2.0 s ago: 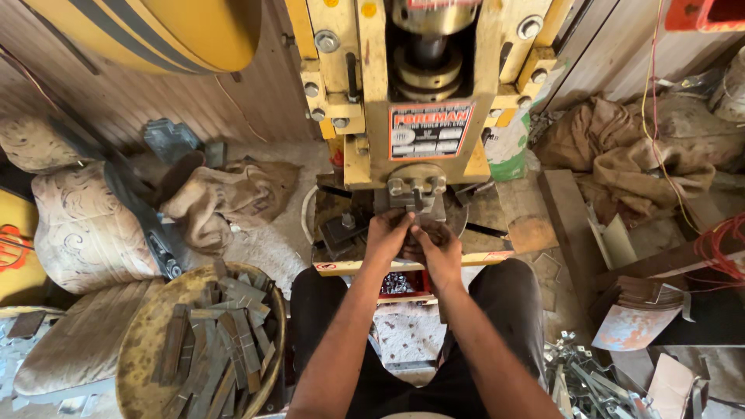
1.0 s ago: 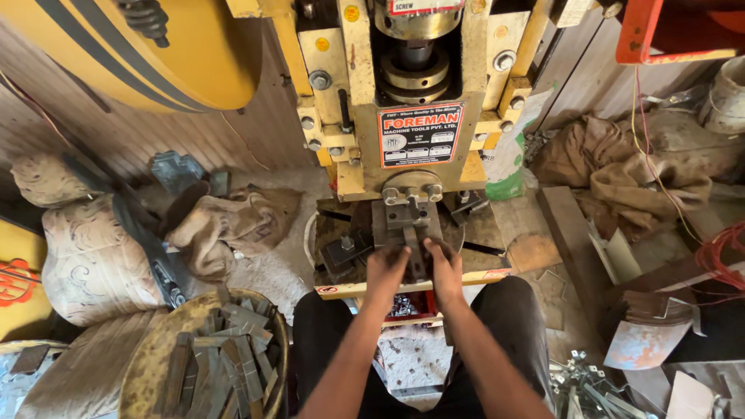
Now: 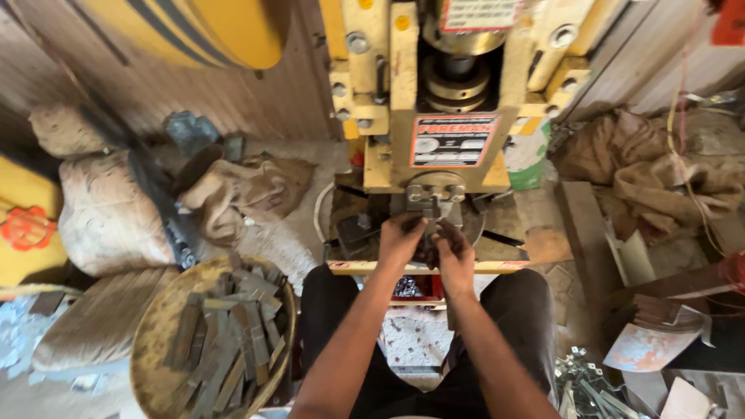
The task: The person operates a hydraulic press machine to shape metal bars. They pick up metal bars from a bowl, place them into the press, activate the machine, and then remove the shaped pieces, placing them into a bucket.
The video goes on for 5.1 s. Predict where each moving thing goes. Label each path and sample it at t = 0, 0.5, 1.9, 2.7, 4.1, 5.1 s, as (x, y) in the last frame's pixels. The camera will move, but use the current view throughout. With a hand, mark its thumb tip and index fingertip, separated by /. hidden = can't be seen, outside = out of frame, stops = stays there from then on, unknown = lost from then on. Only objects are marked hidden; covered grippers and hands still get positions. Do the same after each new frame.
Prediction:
flat metal bar: (430, 237) (375, 263) hidden hidden hidden hidden
flat metal bar: hidden hidden (416, 254) (424, 236) (434, 243) (426, 232)
left hand: (426, 221)/(426, 218) (375, 276)/(372, 268) (406, 246)/(405, 241) (422, 226)/(422, 221) (384, 239)/(431, 250) (424, 221)/(426, 219)
right hand: (437, 237)/(437, 222) (381, 290)/(377, 283) (420, 283)/(418, 265) (432, 240)/(432, 222) (458, 258)/(454, 258) (434, 233)/(433, 216)

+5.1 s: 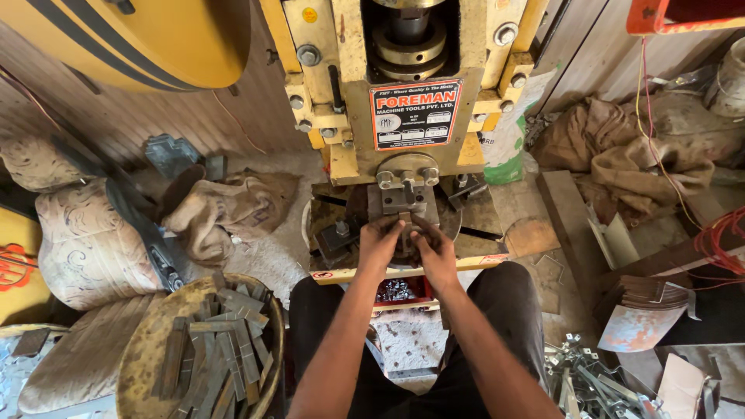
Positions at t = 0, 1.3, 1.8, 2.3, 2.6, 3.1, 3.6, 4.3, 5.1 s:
flat metal bar: (406, 234) (308, 296) hidden hidden hidden hidden hidden hidden hidden
flat metal bar: hidden hidden hidden hidden (212, 339) (367, 280) (419, 249) (411, 235) (410, 238)
left hand: (403, 223)/(405, 221) (304, 308)/(307, 302) (240, 338)/(227, 340) (241, 331)/(225, 324) (221, 327)/(217, 324) (352, 254)/(350, 248) (405, 246)/(406, 241) (407, 229)/(407, 222) (407, 226)/(409, 223)
right hand: (413, 234)/(412, 218) (377, 301)/(372, 300) (365, 306)/(360, 305) (379, 306)/(374, 305) (384, 307)/(380, 306) (385, 307)/(381, 295) (429, 274)/(431, 265) (417, 244)/(418, 224) (416, 242)/(419, 226)

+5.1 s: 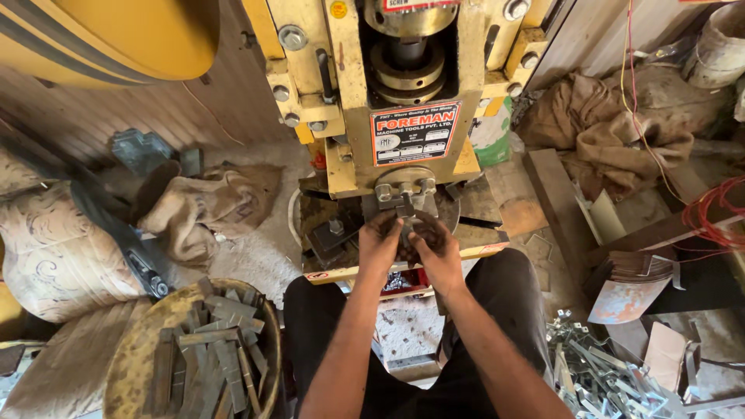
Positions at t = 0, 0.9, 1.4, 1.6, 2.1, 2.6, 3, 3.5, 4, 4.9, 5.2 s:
flat metal bar: (405, 232) (403, 236) (402, 229) (401, 229) (399, 230) (399, 231) (386, 253) hidden hidden hidden hidden
left hand: (402, 220)/(403, 215) (408, 252)/(406, 251) (400, 221)/(398, 217) (399, 218)/(397, 213) (398, 219)/(397, 214) (395, 216)/(395, 213) (383, 256)/(383, 251) outside (242, 331)/(228, 321) (408, 229)/(407, 222) (399, 202)/(402, 202)
right hand: (413, 236)/(414, 219) (403, 220)/(402, 218) (410, 233)/(407, 219) (408, 239)/(407, 219) (407, 238)/(405, 218) (405, 236)/(403, 217) (396, 277)/(397, 257) (314, 327)/(306, 318) (349, 314)/(341, 308) (420, 234)/(418, 213) (408, 213)/(407, 197)

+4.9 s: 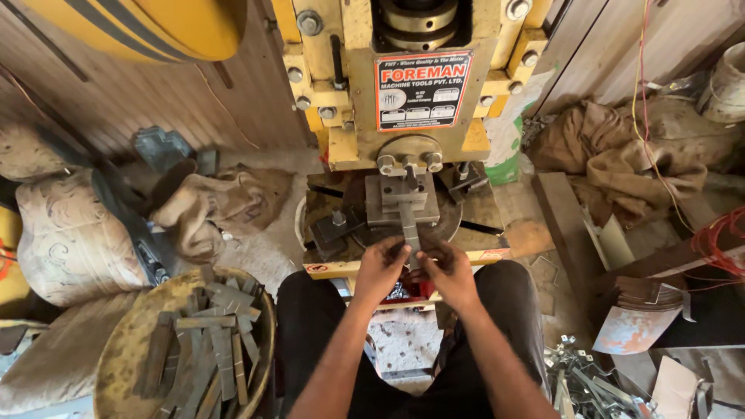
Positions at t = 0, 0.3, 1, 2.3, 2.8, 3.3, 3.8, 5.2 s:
left hand: (409, 248)/(409, 243) (402, 224)/(405, 224) (400, 223)/(404, 223) (403, 258)/(404, 257) (400, 227)/(398, 220) (399, 224)/(398, 220) (398, 225)/(393, 220) (163, 349)/(150, 353)
right hand: (420, 253)/(419, 235) (410, 234)/(410, 219) (411, 236)/(408, 223) (401, 231)/(418, 219) (410, 239)/(410, 225) (409, 240)/(409, 224) (408, 237)/(404, 230) (386, 298)/(379, 298)

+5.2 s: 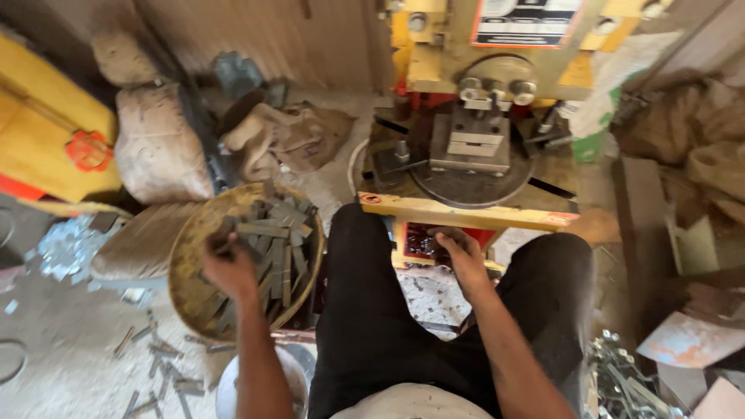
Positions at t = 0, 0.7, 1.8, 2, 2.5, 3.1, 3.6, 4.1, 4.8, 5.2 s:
flat metal bar: (223, 240) (481, 179) (476, 168) (475, 167) (475, 168) (479, 180) (489, 183) (482, 166) (480, 165) (451, 177)
left hand: (234, 233)/(224, 235) (478, 181)/(478, 175) (473, 162)/(475, 164) (472, 161)/(474, 167) (472, 161)/(476, 162) (442, 173)/(472, 191) (481, 196)/(482, 197) (474, 163)/(476, 159) (472, 160)/(475, 159) (449, 191)/(449, 187)
right hand: (440, 237)/(432, 236) (483, 202)/(495, 196) (480, 180)/(483, 168) (479, 178)/(481, 166) (482, 177)/(484, 165) (492, 213)/(491, 199) (493, 166)/(488, 167) (484, 177)/(486, 158) (484, 175)/(485, 158) (455, 206)/(459, 196)

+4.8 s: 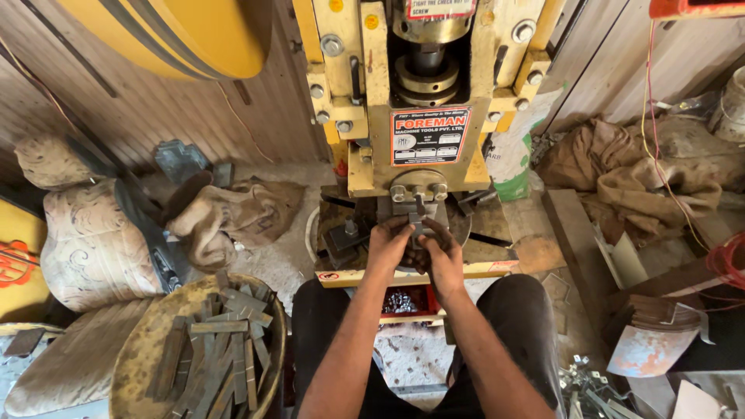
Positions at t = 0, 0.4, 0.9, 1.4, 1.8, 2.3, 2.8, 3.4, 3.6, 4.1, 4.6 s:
flat metal bar: (417, 234) (393, 249) outside hidden hidden hidden hidden hidden hidden hidden hidden
flat metal bar: hidden hidden hidden hidden (363, 282) (422, 250) (415, 237) (414, 239) (416, 237) (420, 246) (423, 255)
left hand: (412, 226)/(415, 223) (395, 258)/(395, 254) (187, 374)/(204, 361) (253, 353)/(226, 341) (361, 275)/(356, 270) (417, 262)/(416, 253) (412, 227)/(415, 226) (412, 230)/(415, 229) (414, 229)/(416, 226) (405, 244)/(418, 248) (418, 262)/(414, 268)
right hand: (424, 239)/(423, 222) (403, 272)/(406, 260) (382, 305)/(376, 305) (389, 305)/(383, 303) (382, 310)/(374, 291) (432, 279)/(433, 267) (419, 245)/(420, 226) (419, 247)/(420, 229) (421, 245)/(424, 229) (428, 261)/(424, 258) (414, 233)/(415, 235)

